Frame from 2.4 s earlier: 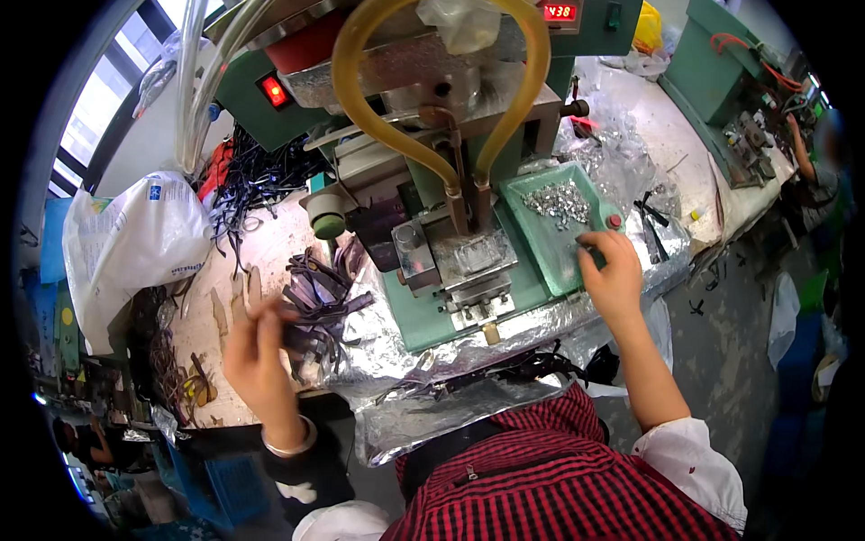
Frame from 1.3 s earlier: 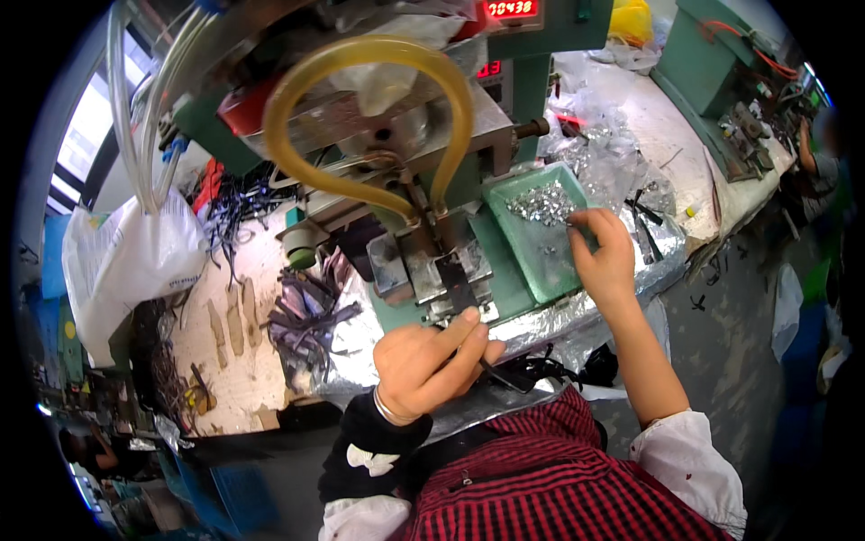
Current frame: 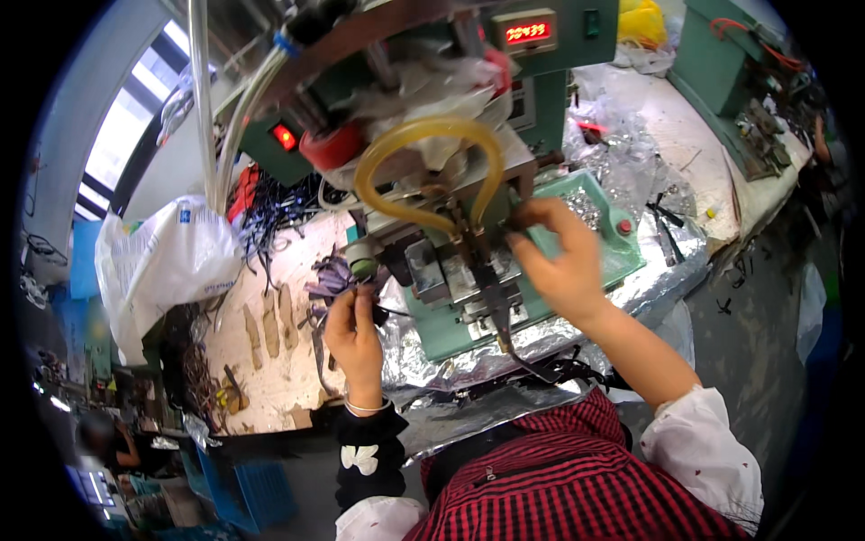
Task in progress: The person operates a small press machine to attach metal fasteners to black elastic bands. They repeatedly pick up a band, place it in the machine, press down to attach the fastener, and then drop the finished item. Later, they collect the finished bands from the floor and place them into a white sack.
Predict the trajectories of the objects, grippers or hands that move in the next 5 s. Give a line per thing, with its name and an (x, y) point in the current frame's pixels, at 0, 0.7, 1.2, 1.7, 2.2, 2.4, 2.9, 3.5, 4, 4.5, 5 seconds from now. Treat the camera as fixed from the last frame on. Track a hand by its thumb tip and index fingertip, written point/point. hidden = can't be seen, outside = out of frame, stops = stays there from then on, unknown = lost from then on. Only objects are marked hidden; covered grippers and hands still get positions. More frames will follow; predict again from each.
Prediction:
black elastic band: (377, 312) (490, 299) (499, 292) (502, 305) (502, 305) (502, 305) (502, 305) hidden hidden hidden hidden
black elastic band: hidden (322, 350) (322, 350) (322, 350) (311, 349) (339, 333) (418, 313) (319, 275) (498, 294) (489, 298) (495, 315)
left hand: (363, 295)/(366, 292) (506, 350)/(500, 341) (515, 330)/(517, 326) (299, 367)/(294, 359) (316, 362)/(310, 359) (325, 330)/(319, 315) (385, 345)/(385, 330) (334, 266)/(338, 250) (513, 331)/(518, 326) (513, 348)/(511, 329) (352, 332)/(357, 319)
right hand: (518, 241)/(519, 216) (501, 301)/(503, 240) (590, 248)/(593, 238) (597, 247)/(594, 239) (623, 258)/(622, 248) (561, 254)/(556, 240) (492, 255)/(507, 203) (482, 263)/(504, 208) (567, 231)/(567, 199) (575, 250)/(580, 246) (576, 237)/(573, 228)

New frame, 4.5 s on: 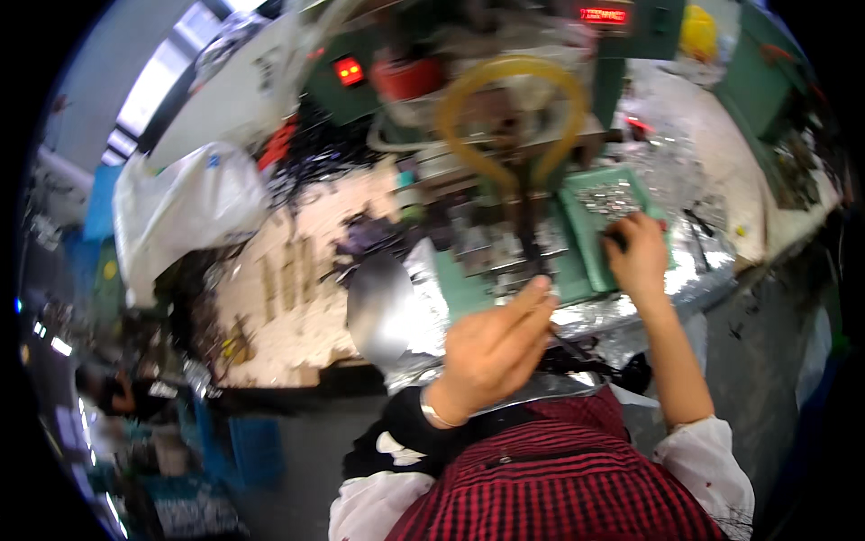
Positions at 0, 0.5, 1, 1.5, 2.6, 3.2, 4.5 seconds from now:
black elastic band: (535, 265) (540, 284) (540, 284) (540, 284) hidden hidden hidden
black elastic band: hidden hidden hidden (294, 215) (529, 264) (567, 279) hidden
left hand: (544, 325)/(549, 303) (376, 290)/(383, 277) (387, 285)/(392, 275) (302, 212)/(303, 212) (556, 316)/(559, 310) (365, 297)/(359, 293) (408, 224)/(405, 218)
right hand: (611, 240)/(617, 236) (615, 226)/(614, 217) (624, 249)/(621, 239) (538, 226)/(554, 177) (643, 219)/(641, 204) (629, 240)/(629, 231) (531, 235)/(554, 182)

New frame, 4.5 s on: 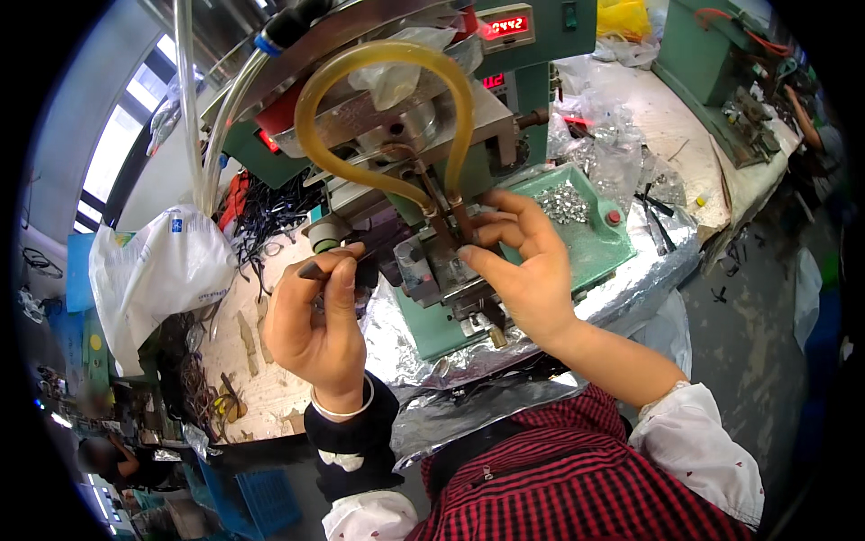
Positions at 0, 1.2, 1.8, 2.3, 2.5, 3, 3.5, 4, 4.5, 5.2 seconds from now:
black elastic band: (331, 265) (487, 306) (487, 306) (487, 306) (487, 306) hidden hidden hidden hidden hidden
black elastic band: hidden hidden hidden (359, 317) (362, 317) (481, 288) (482, 289) (489, 300) stops
black elastic band: hidden hidden hidden hidden hidden hidden hidden hidden (311, 276) (444, 301)
left hand: (346, 277)/(342, 272) (483, 375)/(485, 358) (326, 299)/(324, 291) (354, 304)/(349, 303) (347, 315)/(348, 311) (501, 326)/(504, 322) (498, 346)/(498, 331) (315, 289)/(314, 285) (323, 286)/(320, 282) (452, 346)/(444, 336)
right hand: (469, 261)/(484, 205) (573, 240)/(576, 233) (607, 252)/(605, 243) (485, 247)/(493, 213) (480, 249)/(493, 209) (549, 212)/(556, 164) (562, 241)/(564, 234) (557, 228)/(555, 215) (560, 254)/(554, 243) (482, 284)/(483, 229)

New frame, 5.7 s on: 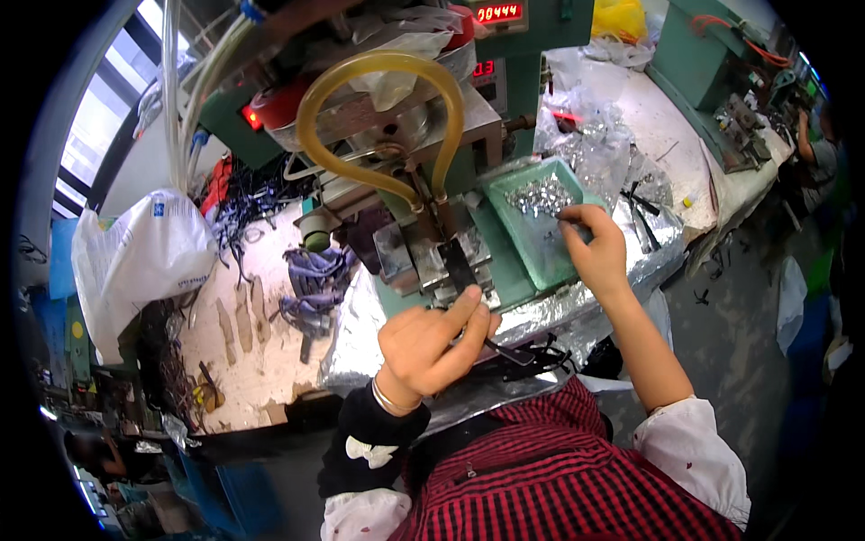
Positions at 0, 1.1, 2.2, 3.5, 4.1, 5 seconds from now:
black elastic band: hidden hidden hidden (284, 321) (340, 308) (469, 282)
left hand: (479, 317)/(485, 312) (303, 309)/(302, 303) (482, 327)/(482, 322) (276, 308)/(283, 316) (320, 315)/(321, 308) (483, 322)/(481, 315)
right hand: (565, 226)/(566, 214) (613, 245)/(610, 233) (571, 188)/(584, 150) (599, 256)/(598, 246) (455, 245)/(470, 195) (564, 240)/(563, 232)

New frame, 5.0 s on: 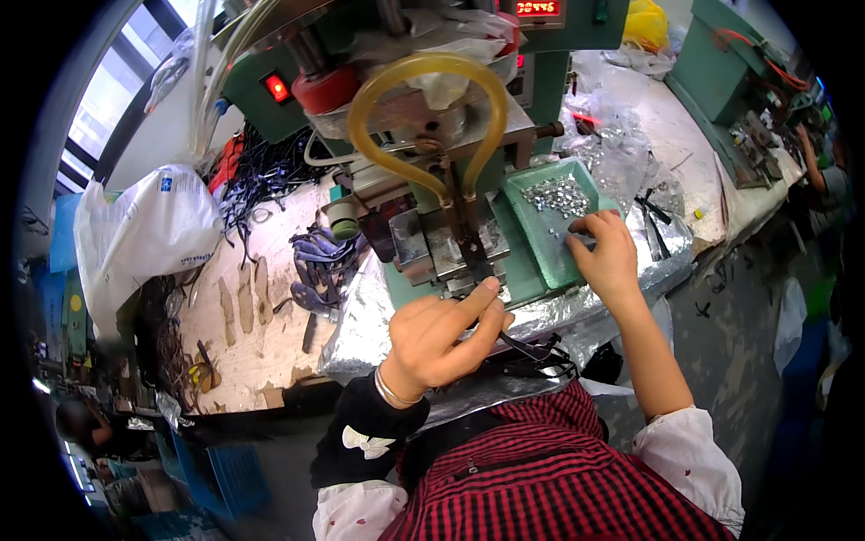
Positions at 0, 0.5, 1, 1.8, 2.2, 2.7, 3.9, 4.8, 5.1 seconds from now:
black elastic band: hidden hidden (286, 295) (383, 296) (266, 243) (469, 270) (503, 288) hidden hidden
black elastic band: hidden hidden hidden hidden hidden hidden hidden (367, 295) (479, 267)
left hand: (498, 313)/(498, 306) (258, 347)/(251, 331) (305, 310)/(306, 299) (376, 326)/(378, 317) (301, 223)/(304, 223) (495, 302)/(499, 298) (153, 389)/(141, 357) (376, 331)/(365, 312) (498, 310)/(504, 303)
right hand: (578, 239)/(578, 230) (584, 221)/(580, 211) (598, 250)/(598, 238) (473, 267)/(487, 195) (471, 232)/(486, 176) (596, 179)/(601, 144) (581, 237)/(582, 226) (473, 269)/(488, 193) (552, 232)/(538, 214)

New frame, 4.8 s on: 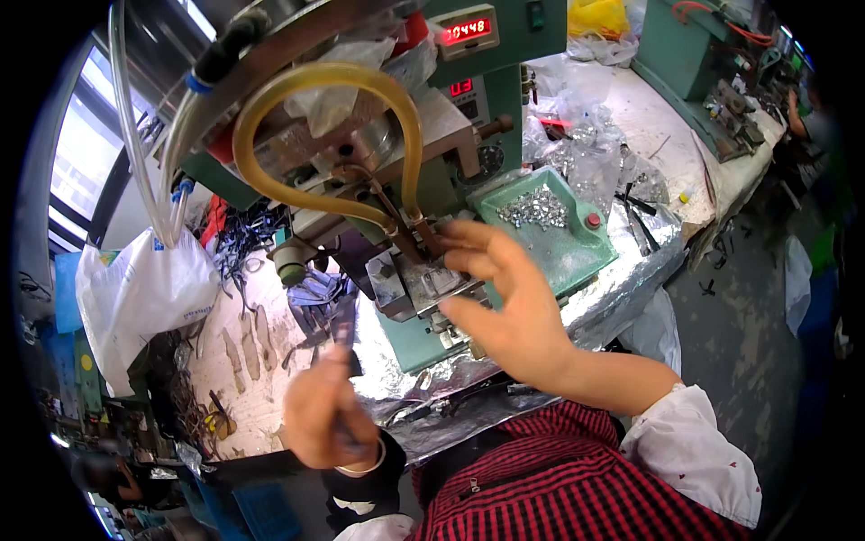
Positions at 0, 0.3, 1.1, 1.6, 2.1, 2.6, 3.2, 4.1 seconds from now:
black elastic band: (345, 345) (450, 303) (458, 319) (458, 319) (458, 319) hidden hidden hidden
black elastic band: hidden hidden hidden (320, 331) (333, 326) (446, 307) (466, 297) (488, 304)
left hand: (361, 375)/(346, 359) (479, 338)/(481, 333) (328, 401)/(322, 390) (303, 349)/(301, 345) (335, 342)/(322, 319) (460, 359)/(458, 343) (475, 352)/(481, 333) (311, 341)/(306, 338)
right hand: (446, 305)/(451, 227) (530, 248)/(514, 232) (559, 245)/(561, 236) (596, 254)/(594, 244) (459, 255)/(463, 223) (457, 291)/(452, 222) (533, 236)/(537, 229) (590, 262)/(588, 249)

